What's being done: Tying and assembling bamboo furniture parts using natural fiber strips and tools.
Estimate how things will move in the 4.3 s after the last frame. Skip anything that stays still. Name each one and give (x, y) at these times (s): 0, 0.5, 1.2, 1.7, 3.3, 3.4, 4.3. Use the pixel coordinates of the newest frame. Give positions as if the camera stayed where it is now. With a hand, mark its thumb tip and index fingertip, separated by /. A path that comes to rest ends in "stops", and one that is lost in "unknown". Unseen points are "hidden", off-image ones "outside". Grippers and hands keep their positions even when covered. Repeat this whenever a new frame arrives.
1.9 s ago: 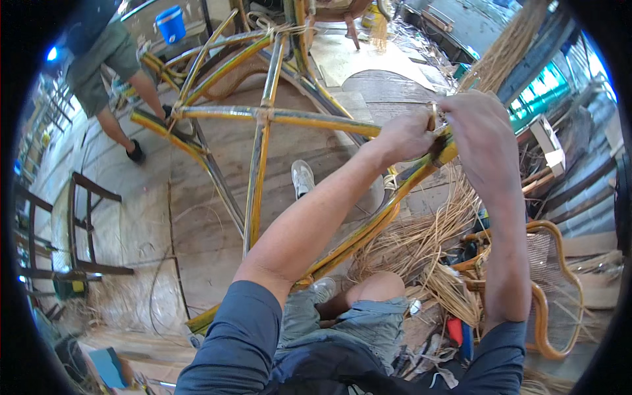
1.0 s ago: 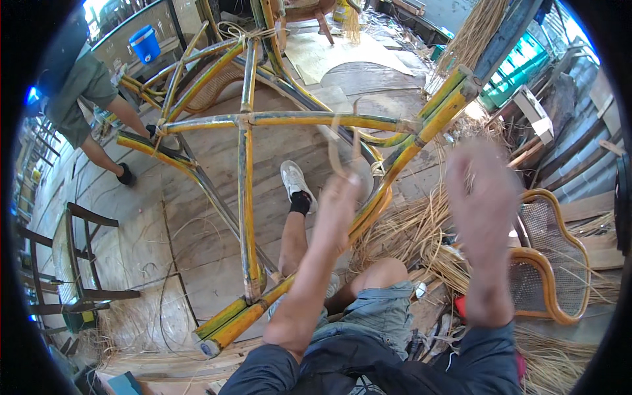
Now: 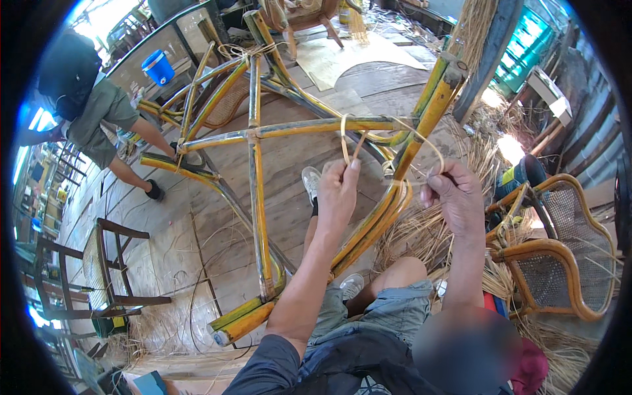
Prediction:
thin rattan binding strip: (395, 120) (427, 127) (410, 130) (410, 121) (383, 126) (385, 133) (350, 168)
left hand: (356, 169)/(354, 169) (390, 122)/(384, 114) (400, 113)/(395, 112) (398, 130)/(405, 124) (383, 109)/(392, 105) (379, 106)/(388, 103) (351, 203)/(346, 196)
right hand: (433, 177)/(431, 173) (411, 162)/(412, 158) (400, 152)/(404, 146) (408, 147)/(411, 141) (387, 161)/(390, 157) (385, 164)/(387, 160) (427, 331)/(427, 327)

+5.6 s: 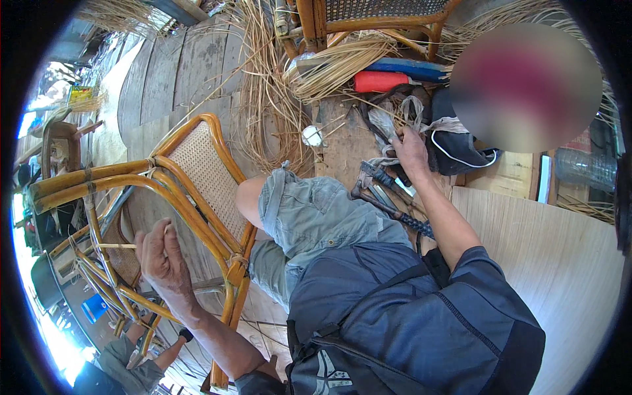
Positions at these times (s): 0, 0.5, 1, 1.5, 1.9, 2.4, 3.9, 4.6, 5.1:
thin rattan binding strip: (118, 246) (136, 245) (138, 242) (135, 244) (117, 241) hidden (112, 259) (107, 262) (97, 262)
left hand: (169, 232)/(165, 223) (193, 205)/(191, 204) (198, 203)/(198, 206) (194, 208)/(192, 208) (167, 230)/(157, 209) (120, 296)/(110, 282) (95, 204)/(100, 194) (92, 197)/(87, 187) (102, 201)/(90, 186)
right hand: (396, 138)/(400, 134) (404, 137)/(404, 133) (392, 116)/(393, 111) (391, 115)/(393, 109) (400, 115)/(400, 107) (398, 128)/(402, 119) (120, 196)/(121, 199) (126, 213)/(126, 216) (94, 220)/(104, 216)

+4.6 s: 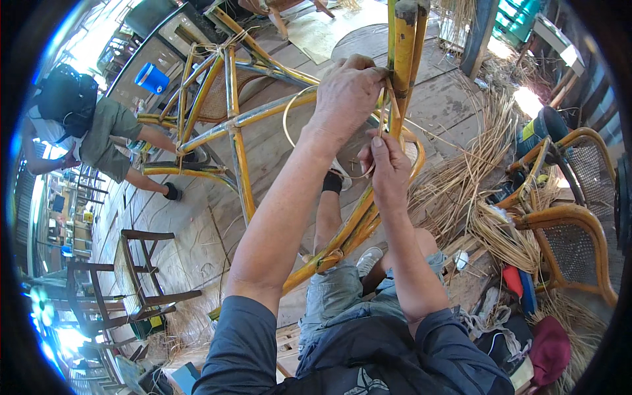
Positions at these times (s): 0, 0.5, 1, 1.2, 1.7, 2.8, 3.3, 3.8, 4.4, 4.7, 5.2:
thin rattan binding strip: (288, 114) (289, 101) (289, 109) (293, 112) (381, 58) (398, 87) (393, 91) (396, 88) (392, 79) (382, 56) (385, 61)
left hand: (379, 82)/(383, 70) (376, 98)/(386, 75) (383, 92)/(386, 75) (387, 88)/(389, 75) (390, 42)/(381, 47) (412, 46)/(410, 47) (358, 68)/(351, 61) (382, 79)/(382, 72) (386, 76)/(383, 72) (386, 86)/(380, 79) (379, 63)/(377, 59)
right hand: (376, 138)/(365, 134) (384, 108)/(378, 115) (400, 99)/(398, 117) (400, 105)/(403, 105) (407, 107)/(411, 103) (410, 100)/(411, 68) (409, 101)/(411, 77) (403, 108)/(405, 103) (403, 91)/(409, 91) stops

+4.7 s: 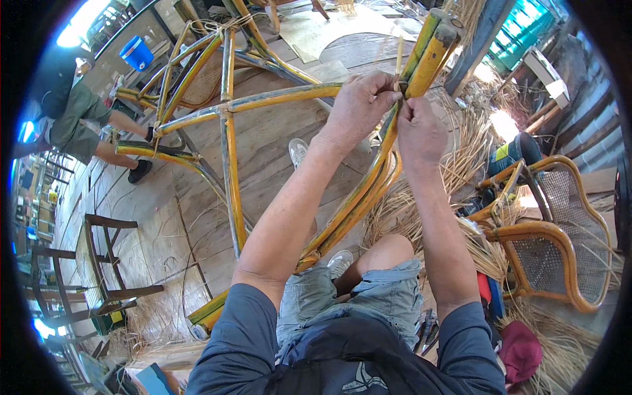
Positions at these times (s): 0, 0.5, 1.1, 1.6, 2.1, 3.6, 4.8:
thin rattan binding strip: (399, 69) (401, 74) (406, 66) (408, 95) (404, 85) (404, 62) (407, 87)
left hand: (398, 97)/(392, 90) (396, 75)/(393, 71) (401, 73)/(397, 69) (399, 71)/(398, 71) (407, 73)/(407, 73) (406, 72)/(407, 73) (393, 86)/(386, 81)
right hand: (404, 106)/(410, 109) (408, 106)/(414, 106) (394, 93)/(399, 96) (381, 125)/(384, 121) (405, 102)/(410, 99) (388, 110)/(386, 94) (443, 85)/(440, 79)

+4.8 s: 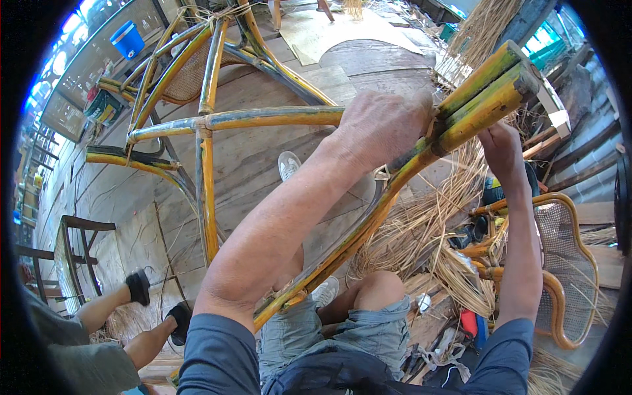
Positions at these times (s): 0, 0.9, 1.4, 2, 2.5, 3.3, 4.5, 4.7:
thin rattan binding strip: (434, 123) (479, 156) (468, 164) (473, 166) (470, 162) (474, 163) (480, 172) (483, 165)
left hand: (422, 123)/(413, 114) (412, 102)/(407, 88) (427, 114)/(417, 94) (429, 98)/(427, 85) (436, 105)/(412, 100) (409, 84)/(386, 83) (428, 112)/(439, 89) (416, 111)/(423, 88)
right hand: (474, 125)/(471, 117) (482, 192)/(467, 188) (469, 199)/(458, 192) (465, 206)/(458, 196) (465, 202)/(456, 189) (462, 199)/(451, 186) (483, 201)/(471, 206) (490, 199)/(478, 196)

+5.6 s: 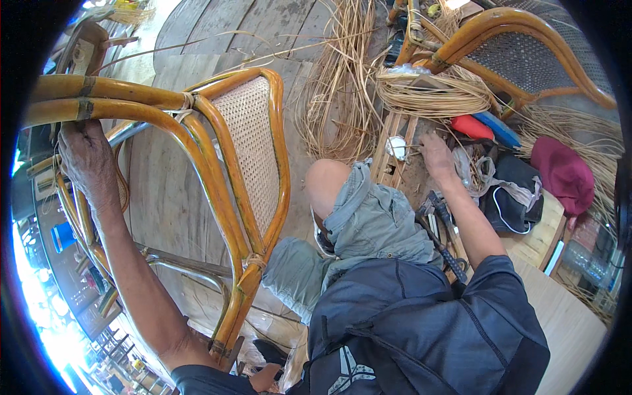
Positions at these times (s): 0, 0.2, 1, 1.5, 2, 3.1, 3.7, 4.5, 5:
thin glue applicator stick: hidden hidden hidden hidden (402, 159) (104, 83) (103, 84) (98, 119) (96, 112)
left hand: (88, 115)/(76, 113) (86, 116)/(73, 116) (93, 108)/(78, 109) (93, 112)/(79, 114) (86, 116)/(74, 117) (98, 125)/(80, 121) (95, 127)/(77, 120) stops
right hand: (423, 149)/(421, 142) (421, 152)/(421, 151) (377, 171)/(377, 168) (411, 165)/(411, 159) (414, 163)/(411, 157) (129, 91)/(129, 87) (128, 81)/(128, 75) (133, 109)/(127, 104) (131, 89)/(124, 83)

